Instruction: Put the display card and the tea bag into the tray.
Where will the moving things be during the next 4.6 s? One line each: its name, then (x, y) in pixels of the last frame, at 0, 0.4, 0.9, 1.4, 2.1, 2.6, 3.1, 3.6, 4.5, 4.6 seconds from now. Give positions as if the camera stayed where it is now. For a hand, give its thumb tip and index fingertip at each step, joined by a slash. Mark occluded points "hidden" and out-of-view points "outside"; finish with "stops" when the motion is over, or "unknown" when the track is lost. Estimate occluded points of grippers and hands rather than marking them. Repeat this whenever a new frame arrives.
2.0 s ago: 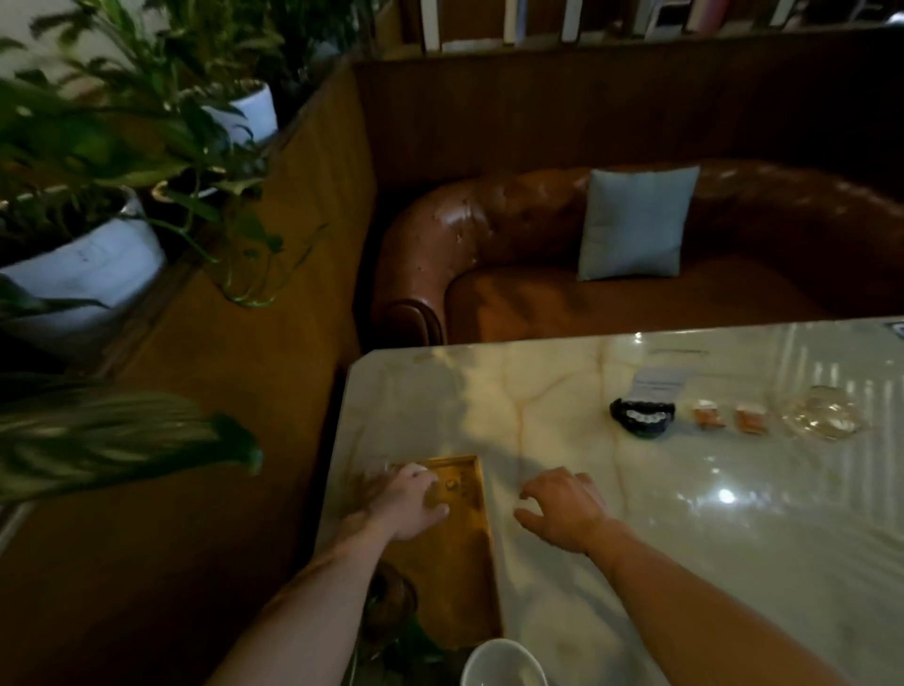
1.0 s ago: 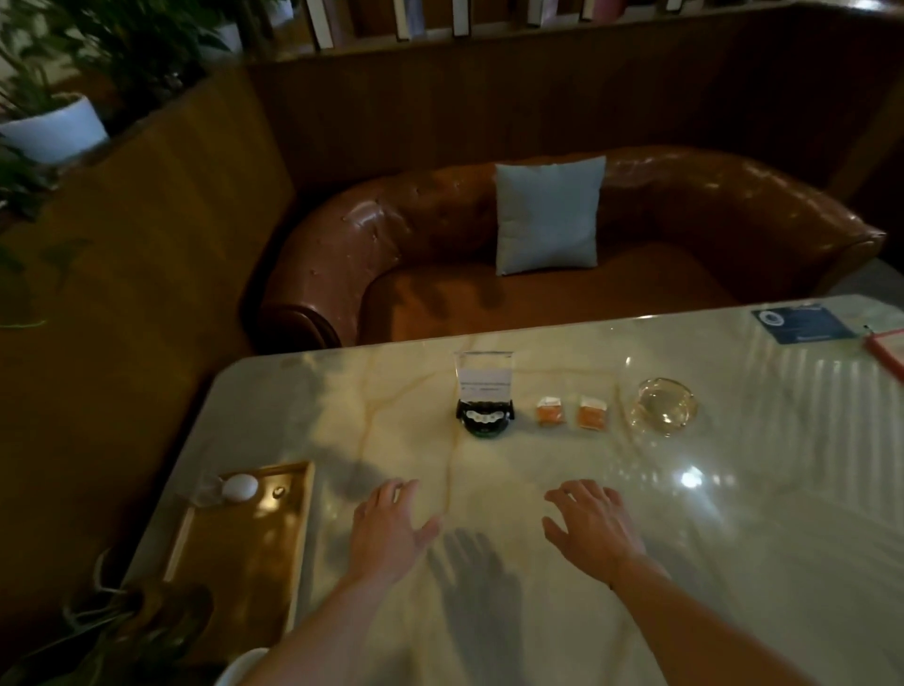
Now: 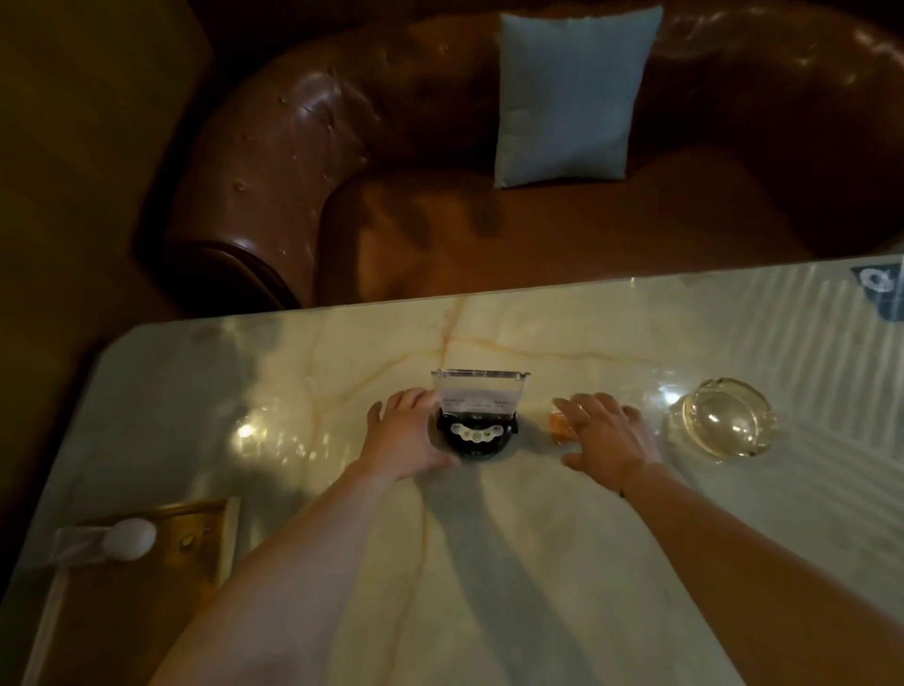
clear display card stand with black base: (479, 412) (479, 412) (480, 415) (473, 410) (422, 499) (264, 645) outside outside outside outside
orange tea bag with white top: (561, 426) (561, 426) (570, 431) (558, 439) (543, 537) (477, 619) (276, 684) outside (131, 640) (146, 625)
left hand: (464, 461)/(437, 404) (480, 464)/(456, 397) (479, 461)/(466, 402) (474, 466)/(456, 405) (457, 581)/(434, 498) outside/(306, 601) outside/(53, 673) outside outside/(20, 614) outside/(26, 613)
right hand: (558, 450)/(555, 390) (556, 436)/(551, 389) (578, 435)/(561, 406) (570, 428)/(558, 420) (540, 521)/(546, 508) (485, 603)/(482, 588) (275, 663)/(276, 652) (145, 669)/(133, 671) (132, 622)/(131, 618) (144, 609)/(147, 605)

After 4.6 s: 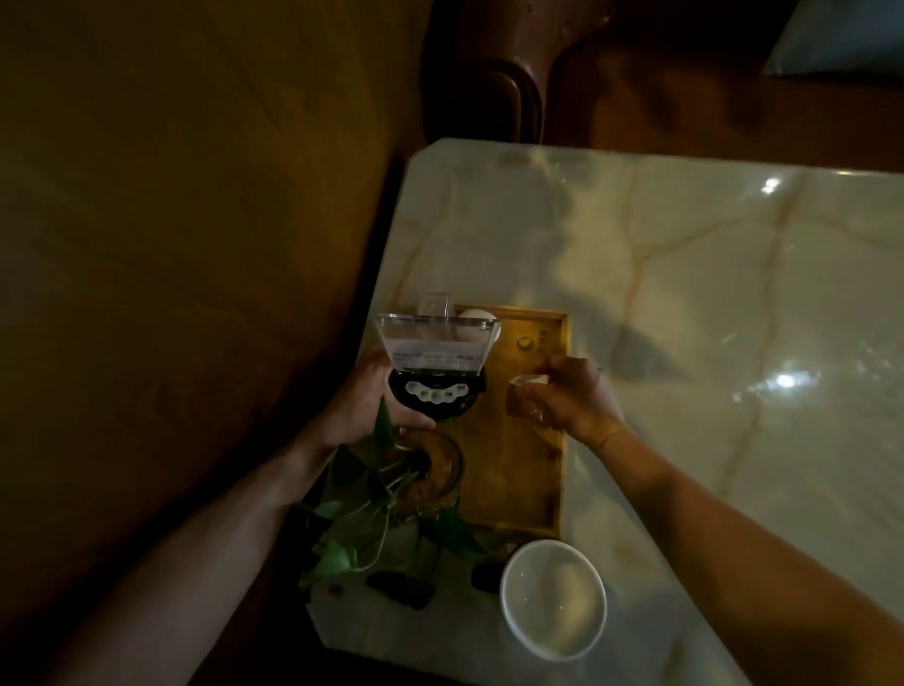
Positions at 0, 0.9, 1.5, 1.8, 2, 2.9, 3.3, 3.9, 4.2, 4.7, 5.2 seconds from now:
clear display card stand with black base: (436, 366) (456, 373) (456, 370) (456, 369) (456, 368) (459, 352) (456, 347) (456, 346) (456, 347) stops
orange tea bag with white top: (525, 396) (529, 375) (530, 368) (532, 365) (532, 355) (532, 339) stops
left hand: (436, 429)/(423, 359) (456, 415)/(428, 361) (458, 419)/(421, 352) (460, 411)/(427, 348) (460, 411)/(429, 350) (462, 401)/(426, 340) (461, 398)/(427, 345) (464, 402)/(431, 343) (461, 402)/(431, 341) stops
right hand: (518, 384)/(524, 381) (537, 360)/(549, 353) (534, 418)/(534, 372) (535, 424)/(535, 373) (531, 413)/(532, 367) (532, 390)/(536, 351) (531, 390)/(535, 353) (532, 389)/(536, 352) (531, 390)/(536, 351) stops

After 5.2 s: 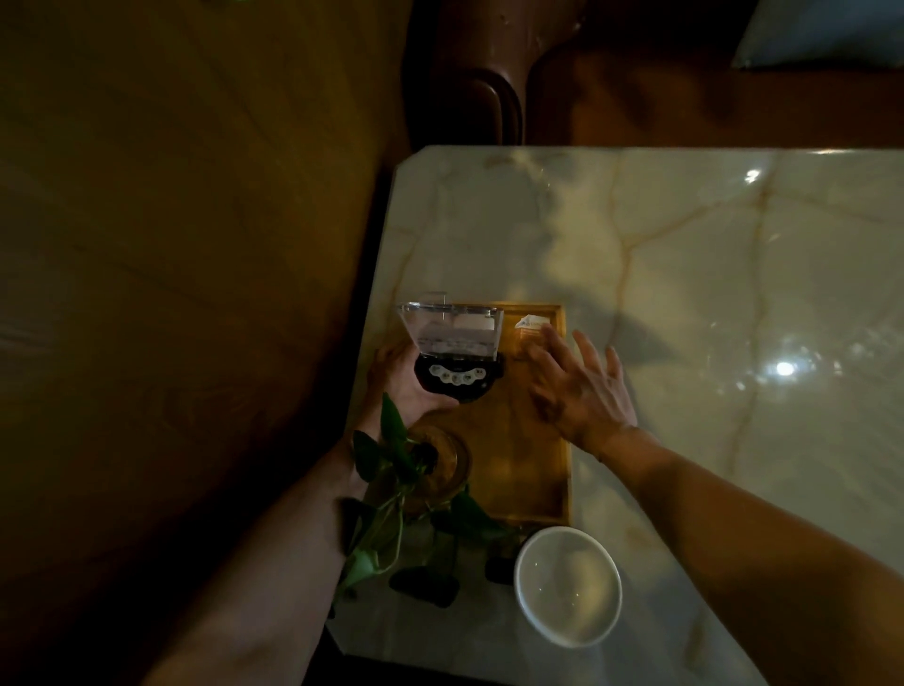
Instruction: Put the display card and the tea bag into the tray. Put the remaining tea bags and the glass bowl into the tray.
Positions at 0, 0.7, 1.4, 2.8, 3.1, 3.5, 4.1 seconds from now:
left hand: (460, 404)/(428, 335) (402, 388)/(400, 394) (871, 430)/(811, 365) outside outside outside outside
right hand: (533, 387)/(530, 340) (603, 420)/(601, 390) outside outside outside outside outside

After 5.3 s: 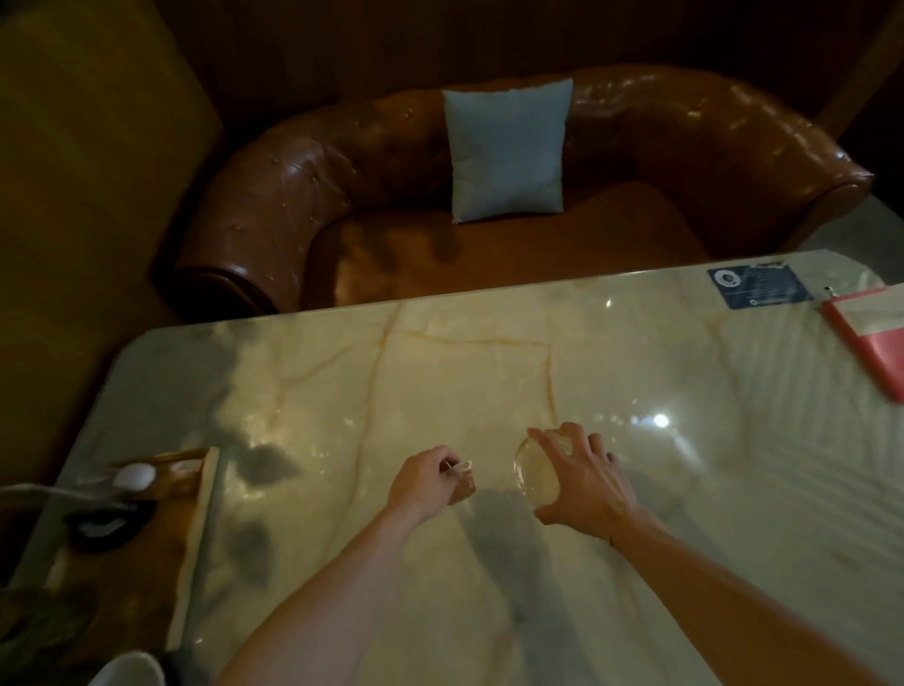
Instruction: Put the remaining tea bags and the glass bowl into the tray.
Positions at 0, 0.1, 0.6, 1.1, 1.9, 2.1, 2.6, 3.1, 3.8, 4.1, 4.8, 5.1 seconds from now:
orange tea bag with white top: (460, 481) (435, 505) (328, 583) (253, 623) (121, 618) (78, 593) (67, 552) (115, 537) (169, 522) (181, 523) (171, 517) (168, 513)
round clear glass bowl: (549, 471) (523, 488) (432, 564) (359, 589) (225, 601) (179, 599) (117, 600) (84, 615) (102, 613) (105, 607) (110, 599) (110, 599)
left hand: (460, 470)/(457, 473) (437, 492)/(435, 494) (328, 566)/(326, 573) (241, 607)/(245, 607) (100, 611)/(113, 601) (57, 588)/(72, 577) (55, 543)/(69, 535) (100, 529)/(101, 532) (152, 508)/(165, 501) (165, 506)/(173, 498) (159, 540)/(177, 520) (161, 556)/(180, 523)
right hand: (531, 521)/(529, 432) (507, 543)/(505, 446) (413, 632)/(409, 517) (356, 665)/(335, 546) (216, 671)/(203, 553) (164, 665)/(167, 549) (99, 666)/(113, 552) (72, 664)/(106, 553) (84, 644)/(116, 549) (91, 645)/(119, 551) (190, 558)/(214, 521) (232, 550)/(251, 508)

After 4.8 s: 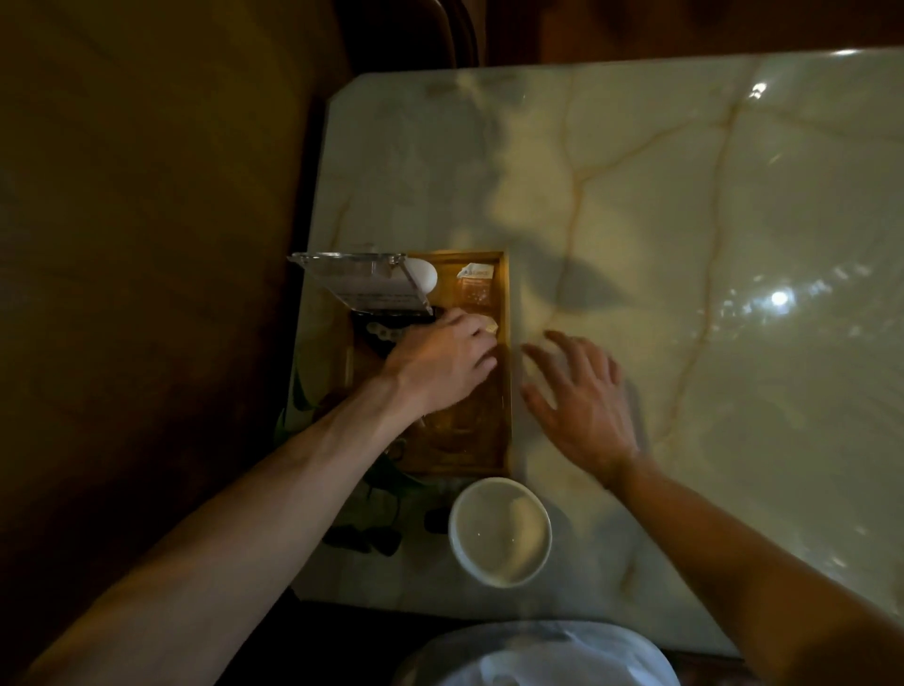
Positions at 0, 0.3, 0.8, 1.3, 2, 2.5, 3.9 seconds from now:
left hand: (492, 358)/(490, 336) (501, 377)/(488, 340) (513, 375)/(491, 334) (507, 372)/(490, 330) (502, 366)/(495, 332) (451, 365)/(483, 347) (460, 366)/(474, 356)
right hand: (529, 384)/(538, 343) (555, 379)/(566, 333) (561, 375)/(570, 332) (561, 376)/(570, 334) (562, 375)/(570, 333) (552, 406)/(566, 356) (550, 408)/(561, 360)

